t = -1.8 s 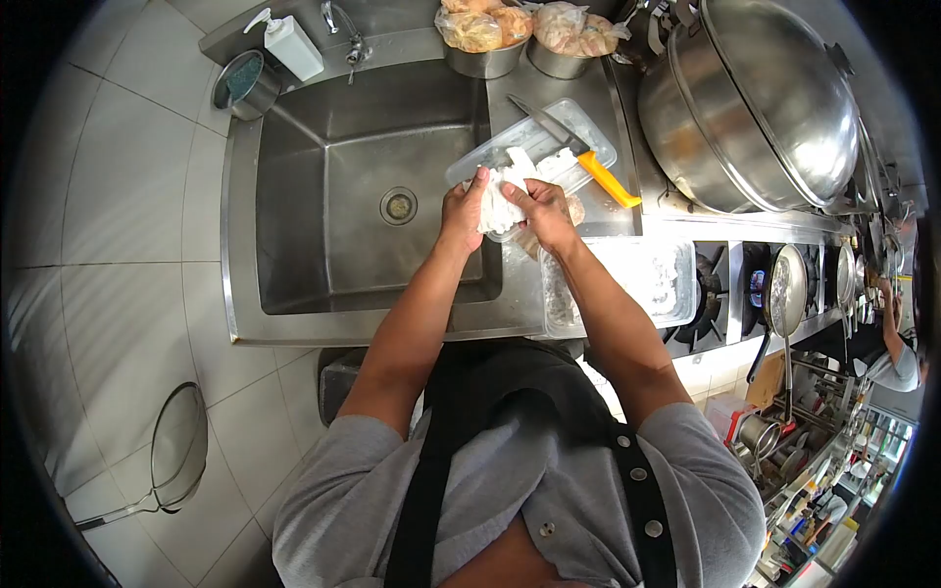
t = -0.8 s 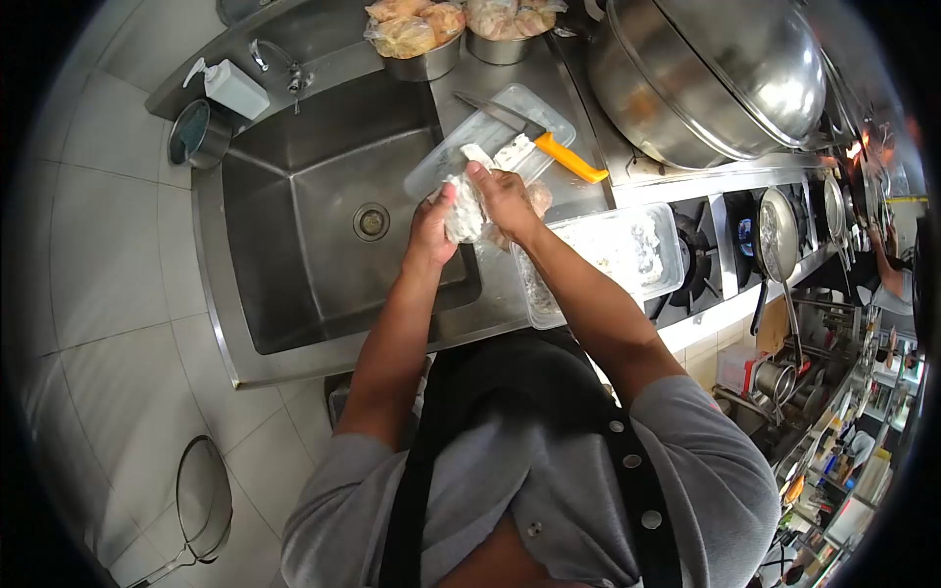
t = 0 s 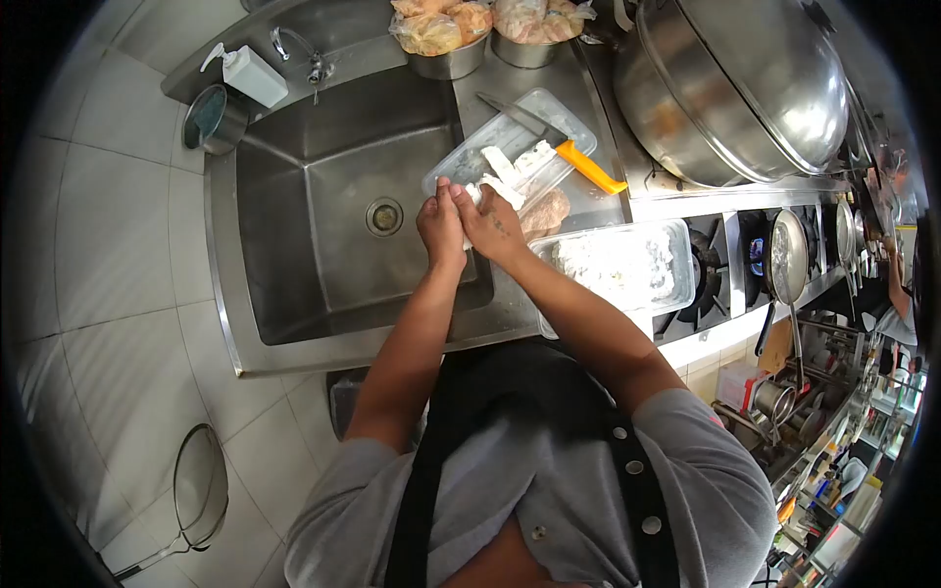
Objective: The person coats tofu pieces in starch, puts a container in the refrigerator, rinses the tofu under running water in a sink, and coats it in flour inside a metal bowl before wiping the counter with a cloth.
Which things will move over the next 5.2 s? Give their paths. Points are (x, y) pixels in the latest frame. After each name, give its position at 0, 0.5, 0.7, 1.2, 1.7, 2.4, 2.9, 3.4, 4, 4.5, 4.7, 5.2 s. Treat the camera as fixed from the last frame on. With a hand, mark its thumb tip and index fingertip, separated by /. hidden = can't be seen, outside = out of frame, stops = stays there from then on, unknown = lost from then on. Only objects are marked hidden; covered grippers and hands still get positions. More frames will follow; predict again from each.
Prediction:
wide starch-coated tofu piece: (468, 213) (464, 224) (470, 228) (471, 223) (458, 196) (476, 198) stops
starch-coated tofu stick: hidden hidden hidden hidden (546, 152) (509, 144) stops
left hand: (439, 178)/(458, 196) (443, 188)/(459, 202) (450, 185)/(462, 202) (445, 183)/(461, 201) (458, 170)/(446, 171) (473, 185)/(446, 171) (584, 290)/(561, 258) (596, 278)/(589, 257) (601, 285)/(601, 261) (600, 282)/(597, 257) (598, 279)/(596, 256) (569, 262)/(587, 255)
right hand: (459, 187)/(479, 201) (466, 188)/(476, 210) (470, 185)/(477, 207) (469, 179)/(472, 207) (536, 157)/(545, 169) (546, 151)/(555, 146) (639, 263)/(650, 251) (626, 273)/(635, 245) (626, 294)/(633, 259) (609, 289)/(639, 257) (614, 290)/(640, 255) (639, 286)/(641, 265)

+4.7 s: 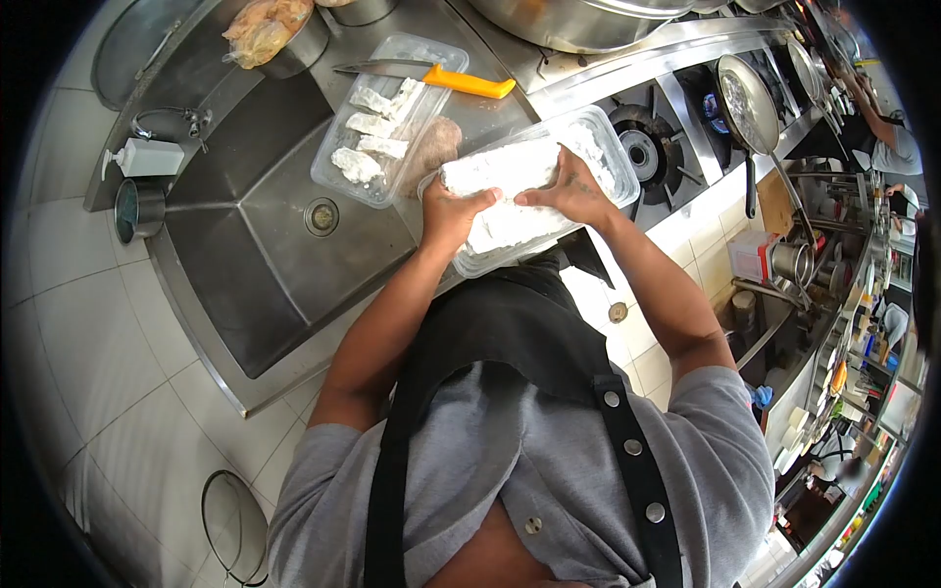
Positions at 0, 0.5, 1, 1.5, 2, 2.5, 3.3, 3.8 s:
left hand: (498, 193)/(488, 170) (446, 189)/(476, 173) (508, 181)/(503, 157) (503, 171)/(497, 146) (498, 170)/(491, 147) (501, 172)/(492, 153) (498, 182)/(492, 161) (495, 181)/(490, 162)
right hand: (520, 198)/(544, 149) (540, 182)/(541, 159) (525, 182)/(540, 152) (524, 176)/(543, 152) (517, 176)/(530, 152) (525, 174)/(536, 148) (517, 182)/(529, 158) (515, 182)/(527, 158)

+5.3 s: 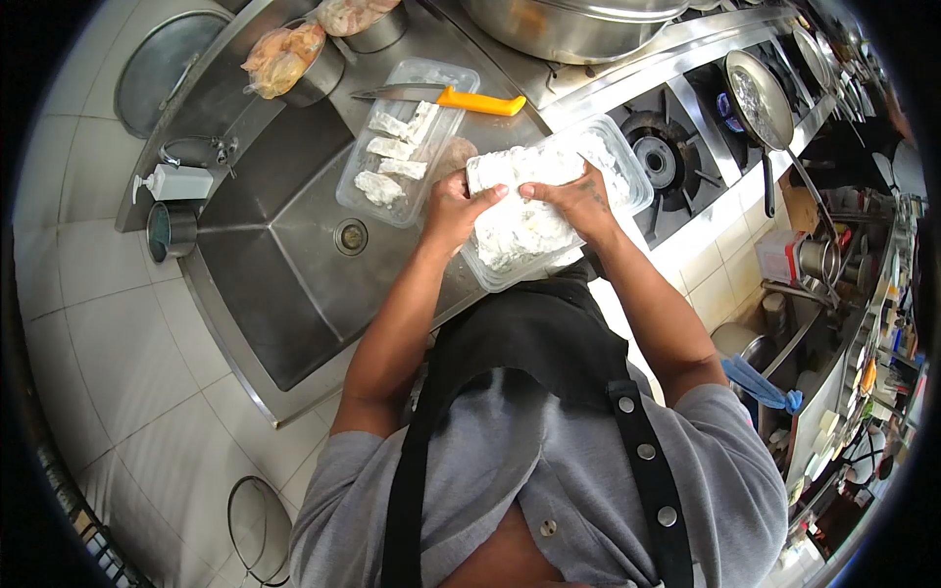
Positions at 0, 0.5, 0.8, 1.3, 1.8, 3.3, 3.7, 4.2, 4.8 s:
large slab of starch-coated tofu: (525, 198) (524, 200) (526, 201) (542, 192) (553, 186) (556, 188) (527, 209) stops
starch-coated tofu stick: (479, 179) (473, 175) (460, 175) (344, 155) (355, 151) (387, 120) stops
left hand: (503, 186)/(503, 175) (479, 180)/(485, 178) (453, 163)/(465, 160) (350, 150)/(329, 151) (348, 145)/(331, 149) (381, 142)/(376, 136) (462, 242)/(442, 237) (476, 251)/(468, 246) (364, 235)/(371, 238)
right hand: (527, 188)/(542, 161) (528, 188)/(541, 159) (527, 185)/(541, 157) (539, 179)/(555, 155) (552, 171)/(566, 149) (565, 162)/(572, 152) (565, 195)/(568, 187) (584, 205)/(585, 210) (566, 166)/(563, 143)

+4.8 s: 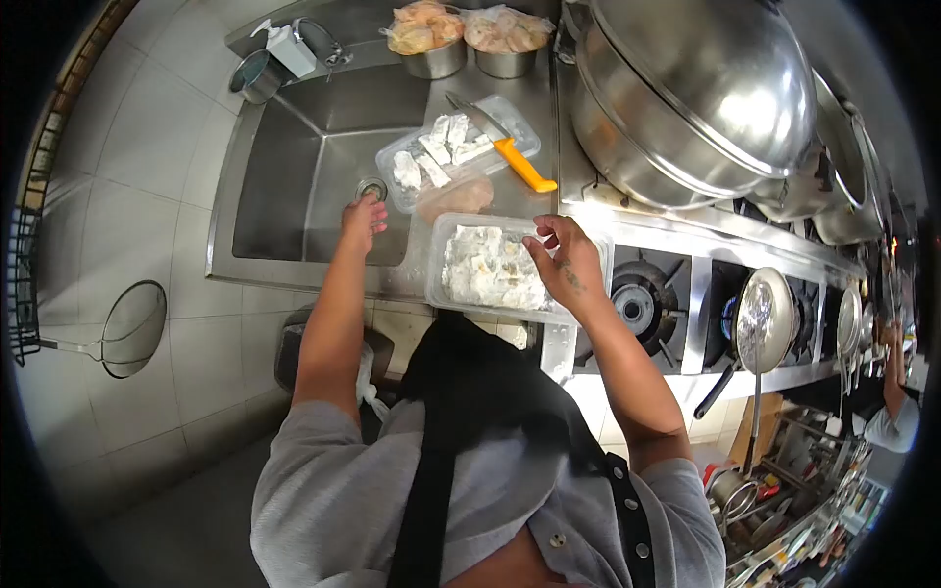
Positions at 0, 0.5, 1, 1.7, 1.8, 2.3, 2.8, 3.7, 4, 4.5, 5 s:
yellow-handled knife: (500, 143) (495, 133) (503, 141) (467, 140) (461, 140) (461, 140) (461, 140) (494, 121) (550, 162) (643, 262) (627, 273)
clear plastic lid: (457, 153) (452, 154) (358, 161) (400, 159) (387, 162) (333, 160) (359, 169) (346, 166) (384, 161) (423, 214) (509, 270)
wide starch-coated tofu piece: (407, 171) (406, 170) (302, 194) (374, 158) (367, 164) (309, 185) (351, 182) (336, 188) (373, 181) (405, 243) (485, 292)
starch-coated tofu stick: (434, 171) (430, 170) (328, 188) (392, 166) (385, 168) (333, 166) (368, 165) (353, 172) (395, 168) (436, 230) (517, 301)
starch-coated tofu stick: (435, 150) (433, 149) (330, 164) (408, 149) (395, 149) (334, 151) (365, 156) (348, 157) (391, 149) (426, 204) (522, 272)
starch-coated tofu stick: (440, 129) (433, 125) (329, 134) (405, 122) (388, 122) (325, 130) (355, 141) (339, 133) (383, 123) (426, 179) (541, 253)
starch-coated tofu stick: (472, 148) (472, 149) (368, 157) (441, 156) (434, 161) (372, 141) (394, 145) (395, 146) (445, 145) (500, 200) (576, 309)
starch-coated tofu stick: (457, 129) (455, 129) (350, 139) (355, 132) (355, 131) (358, 128) (381, 137) (377, 131) (426, 125) (476, 173) (573, 277)
left hand: (373, 193)/(377, 200) (390, 178)/(398, 166) (292, 199)/(300, 188) (332, 172)/(344, 160) (324, 183)/(335, 173) (284, 195)/(292, 185) (330, 198)/(331, 189) (290, 211)/(297, 197) (321, 202)/(325, 186) (341, 269)/(346, 244) (418, 271)/(430, 254)
right hand: (529, 245)/(541, 228) (518, 168)/(528, 152) (527, 183)/(534, 167) (441, 134)/(462, 118) (423, 132)/(439, 113) (400, 127)/(412, 115) (516, 178)/(527, 170) (509, 166)/(528, 160) (563, 223)/(569, 220) (631, 302)/(638, 298) (604, 307)/(614, 307)

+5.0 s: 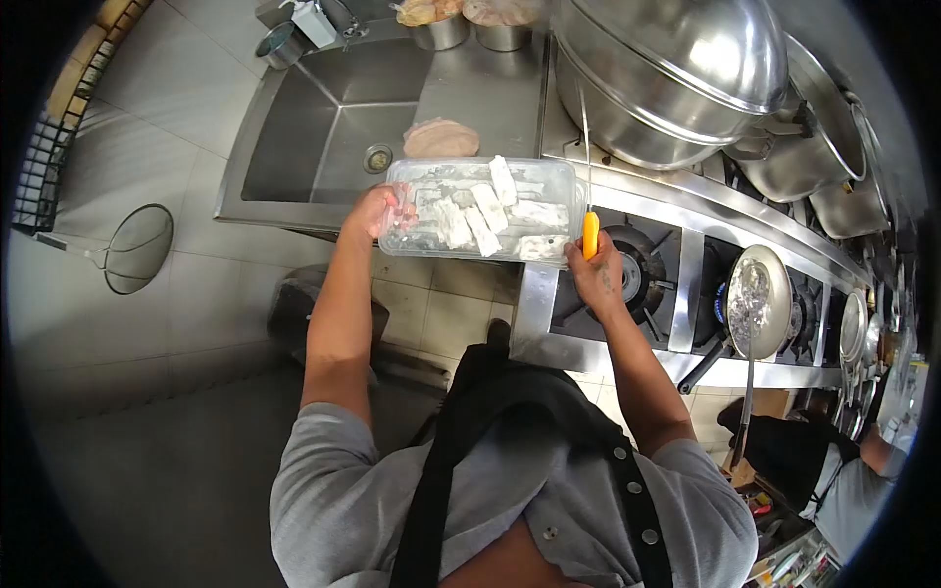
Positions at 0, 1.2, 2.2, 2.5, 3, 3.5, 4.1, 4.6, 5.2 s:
yellow-handled knife: (590, 206) (599, 211) (572, 521) (489, 586) outside outside outside outside hidden
clear plastic lid: (479, 207) (500, 215) (520, 569) outside outside outside outside outside outside
clear plastic container: (490, 218) (502, 222) (522, 553) (504, 583) outside outside outside outside outside
large slab of starch-coated tofu: (468, 218) (473, 221) (514, 565) outside outside outside outside outside outside
wide starch-coated tofu piece: (453, 223) (479, 232) (533, 573) outside outside outside outside outside outside
starch-coated tofu stick: (481, 231) (509, 240) (540, 565) outside outside outside outside outside outside
starch-coated tofu stick: (490, 207) (519, 215) (526, 562) outside outside outside outside outside outside
starch-coated tofu stick: (503, 181) (531, 188) (505, 561) outside outside outside outside outside outside
starch-coated tofu stick: (541, 247) (562, 256) (566, 549) (505, 582) outside outside outside outside outside
starch-coated tofu stick: (540, 215) (566, 224) (541, 549) (483, 587) outside outside outside outside outside
left hand: (394, 202)/(409, 191) (412, 206)/(414, 211) outside outside outside outside outside outside outside
right hand: (570, 246)/(582, 249) (588, 261)/(596, 254) (600, 503)/(591, 499) (516, 579)/(510, 574) outside outside outside outside outside

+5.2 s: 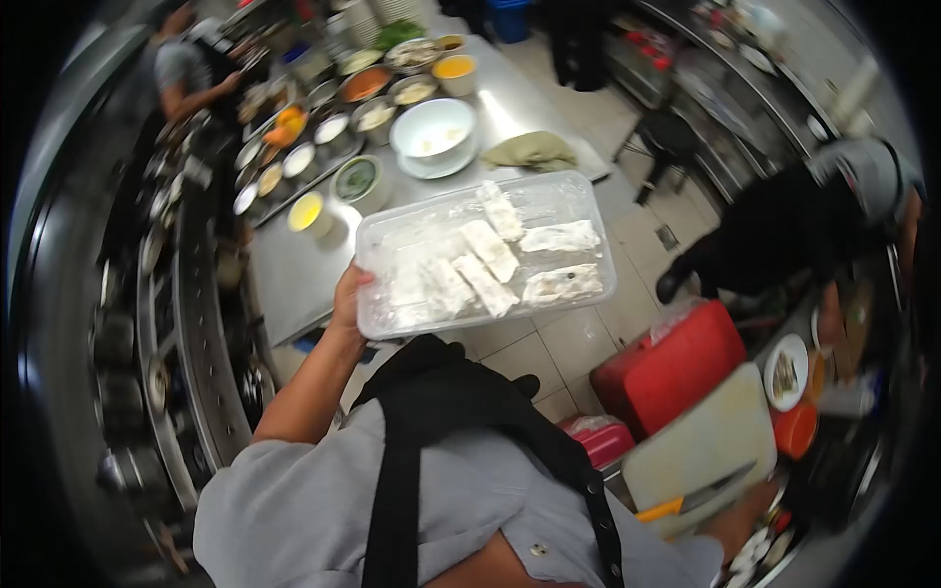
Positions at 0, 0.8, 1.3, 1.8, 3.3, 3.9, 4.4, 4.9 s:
clear plastic lid: (485, 251) (393, 261) (342, 261) (306, 270) (244, 344) stops
clear plastic container: (485, 259) (396, 267) (351, 269) (315, 277) (248, 348) stops
large slab of starch-coated tofu: (435, 265) (359, 289) (323, 289) (291, 298) (244, 356) (246, 361) stops
wide starch-coated tofu piece: (447, 287) (373, 295) (324, 294) (292, 298) (251, 357) (256, 363) stops
starch-coated tofu stick: (484, 285) (401, 276) (343, 271) (306, 272) (257, 339) (262, 344) stops
starch-coated tofu stick: (490, 250) (392, 251) (332, 251) (296, 255) (249, 326) (253, 332) stops
starch-coated tofu stick: (500, 212) (380, 218) (326, 223) (285, 234) (194, 303) (212, 292) (229, 282) (229, 282)
starch-coated tofu stick: (563, 284) (459, 240) (387, 225) (340, 226) (266, 316) (274, 315) (271, 311) (249, 320)
starch-coated tofu stick: (559, 237) (433, 211) (363, 203) (315, 207) hidden (229, 307) (284, 259) (250, 264)
small steel bowl: hidden hidden hidden (794, 469) (255, 274) stops
left hand: (370, 277)/(388, 246) (307, 323)/(325, 291) (283, 334)/(289, 300) (263, 346)/(264, 313) (230, 391)/(227, 373) stops
right hand: (762, 477)/(774, 477) (793, 464)/(799, 462) (794, 457)/(796, 456) (824, 456)/(826, 464) (209, 307)/(217, 293) (240, 301)/(234, 292) (289, 266)/(293, 250) (256, 318)/(248, 315)

